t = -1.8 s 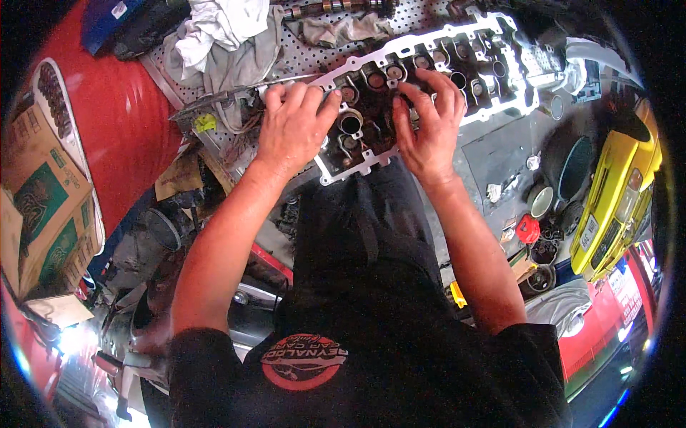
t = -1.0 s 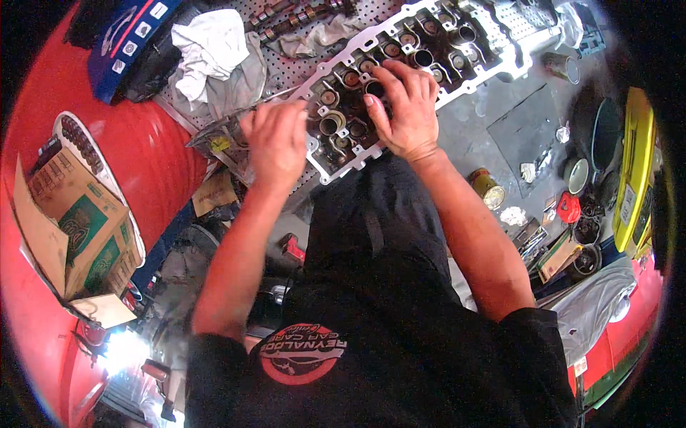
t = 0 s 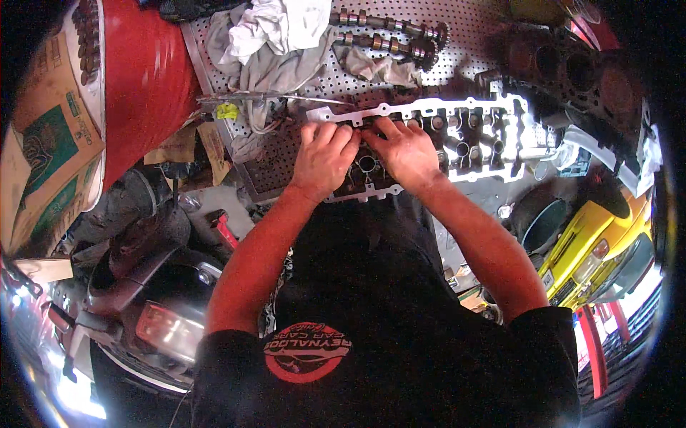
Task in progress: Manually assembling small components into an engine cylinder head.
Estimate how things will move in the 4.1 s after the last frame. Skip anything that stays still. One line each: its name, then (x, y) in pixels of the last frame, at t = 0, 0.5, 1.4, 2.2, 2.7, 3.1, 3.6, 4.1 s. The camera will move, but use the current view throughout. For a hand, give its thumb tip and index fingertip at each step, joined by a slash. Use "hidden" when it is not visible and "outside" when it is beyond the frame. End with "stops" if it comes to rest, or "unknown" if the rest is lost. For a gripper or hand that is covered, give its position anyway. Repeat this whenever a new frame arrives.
small dark gray sandpaper strip: (358, 128) (361, 128) (359, 135) (369, 159) (362, 162) (365, 146) (348, 165) (332, 212)
left hand: (349, 152)/(354, 137) (351, 146)/(356, 137) (356, 145)/(350, 132) (360, 166)/(351, 163) (358, 172)/(352, 157) (358, 161)/(351, 147) (336, 179)/(330, 173) (333, 228)/(322, 221)
right hand: (380, 151)/(367, 135) (375, 139)/(369, 131) (365, 144)/(363, 133) (379, 173)/(373, 152) (385, 177)/(376, 161) (381, 154)/(372, 134) (369, 184)/(354, 157) (337, 219)/(342, 211)

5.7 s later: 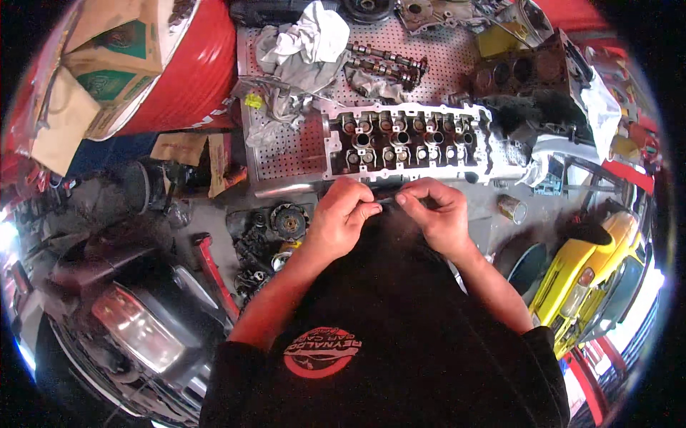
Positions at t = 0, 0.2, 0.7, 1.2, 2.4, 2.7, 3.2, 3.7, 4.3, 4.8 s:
small dark gray sandpaper strip: (386, 199) (374, 193) (362, 174) (361, 165) (358, 126) (356, 127) (357, 119) (357, 120) (359, 120) (356, 103)
left hand: (378, 210)/(368, 200) (365, 198)/(360, 197) (349, 172)/(355, 172) (356, 175)/(355, 165) (347, 138)/(348, 131) (344, 138)/(348, 127) (351, 128)/(348, 124) (351, 124)/(348, 121) (349, 127)/(348, 123) (347, 113)/(348, 109)
right hand: (401, 197)/(404, 195) (384, 194)/(389, 190) (372, 171)/(376, 158) (366, 168)/(365, 156) (375, 139)/(372, 133) (372, 137)/(372, 133) (368, 127)/(364, 121) (371, 122)/(366, 118) (373, 127)/(366, 119) (369, 110)/(367, 105)

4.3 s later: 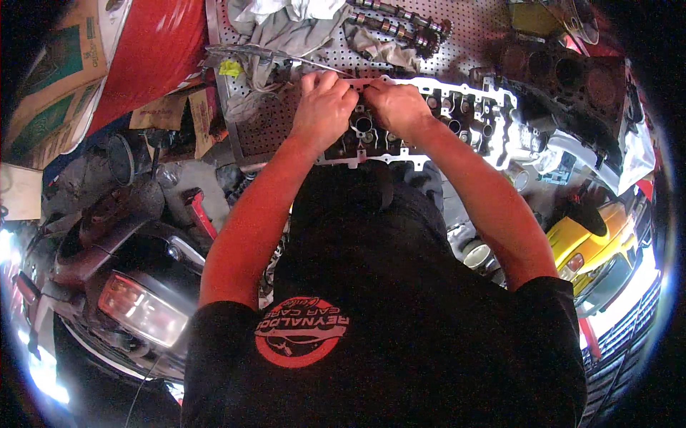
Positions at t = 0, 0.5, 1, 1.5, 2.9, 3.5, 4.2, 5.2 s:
small dark gray sandpaper strip: (360, 96) (358, 79) (357, 97) (364, 95) (360, 94) stops
right hand: (376, 104)/(369, 94) (374, 89)/(371, 82) (381, 107)/(373, 101) (379, 103)/(375, 94) (380, 99)/(377, 92) (378, 102)/(374, 100) (381, 107)/(376, 98) (377, 99)/(369, 88)

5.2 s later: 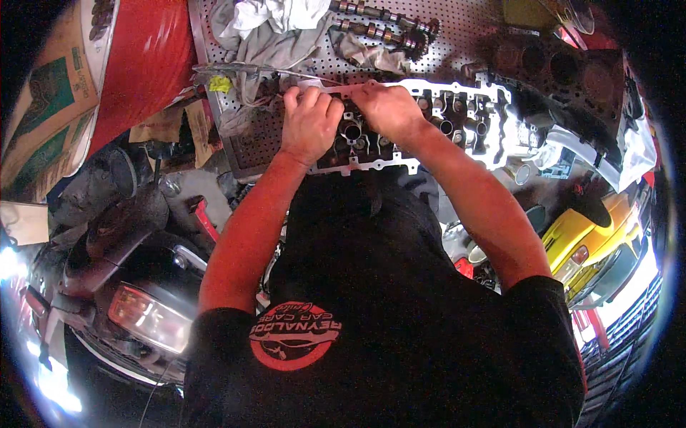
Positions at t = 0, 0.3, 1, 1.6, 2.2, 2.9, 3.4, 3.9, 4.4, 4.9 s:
small dark gray sandpaper strip: (348, 104) (348, 103) (349, 104) (256, 121) (318, 98) (346, 115) (345, 103) (342, 100) (343, 98) (351, 96)
left hand: (337, 114)/(334, 109) (333, 115)/(334, 109) (332, 115)/(336, 107) (249, 135)/(245, 132) (306, 115)/(301, 110) (338, 126)/(335, 121) (336, 108)/(331, 106) (335, 110)/(330, 107) (338, 104)/(330, 100) (343, 100)/(337, 91)
right hand: (367, 107)/(359, 96) (371, 110)/(361, 104) (374, 112)/(361, 102) (344, 117)/(349, 98) (422, 221)/(413, 219) (368, 131)/(360, 103) (358, 106)/(346, 93) (355, 105)/(347, 94) (353, 101)/(349, 91) (357, 98)/(361, 90)

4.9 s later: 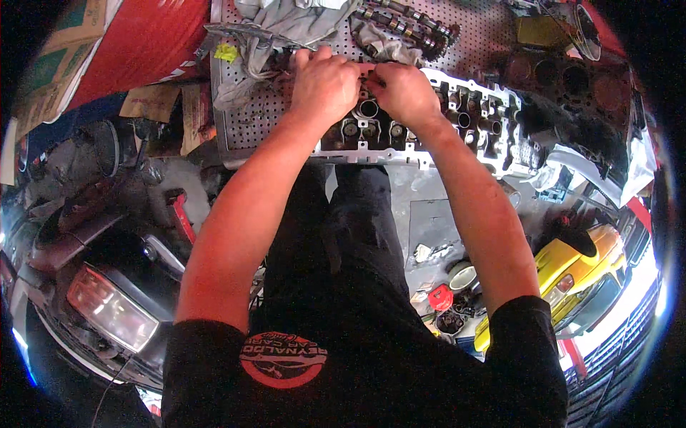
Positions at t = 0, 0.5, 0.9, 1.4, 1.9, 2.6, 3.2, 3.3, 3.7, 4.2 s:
small dark gray sandpaper strip: (363, 80) (362, 79) (314, 65) (354, 84) (346, 81) (364, 81) (363, 83) (361, 83) (359, 77) (365, 77)
left hand: (355, 83)/(350, 73) (353, 82)/(347, 79) (306, 78)/(306, 60) (329, 101)/(355, 88) (330, 101)/(354, 88) (357, 84)/(352, 73) (355, 86)/(349, 81) (356, 84)/(347, 83) (357, 81)/(348, 76) (348, 80)/(344, 81)
right hand: (370, 83)/(375, 77) (370, 80)/(373, 72) (445, 67)/(457, 61) (444, 127)/(455, 117) (387, 92)/(394, 74) (367, 87)/(371, 77) (369, 89)/(376, 86) (371, 89)/(377, 86) (386, 72)/(383, 60) (374, 84)/(366, 72)

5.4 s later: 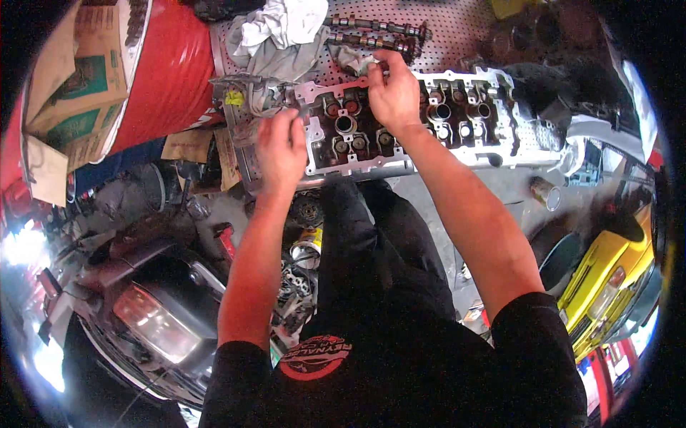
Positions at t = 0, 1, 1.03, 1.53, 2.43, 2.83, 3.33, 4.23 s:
small dark gray sandpaper strip: (303, 111) (325, 92) (328, 92) (315, 97) (280, 112) (281, 151) (258, 153) (296, 145)
left hand: (298, 120)/(294, 112) (329, 107)/(335, 99) (326, 104)/(331, 95) (330, 118)/(340, 114) (273, 137)/(257, 101) (248, 171)/(227, 115) (258, 156)/(254, 156) (289, 153)/(282, 143)
right hand: (374, 66)/(379, 58) (378, 74)/(383, 72) (378, 75)/(383, 73) (372, 76)/(377, 74) (277, 120)/(283, 130) (278, 129)/(285, 139) (264, 146)/(268, 126) (291, 150)/(303, 143)

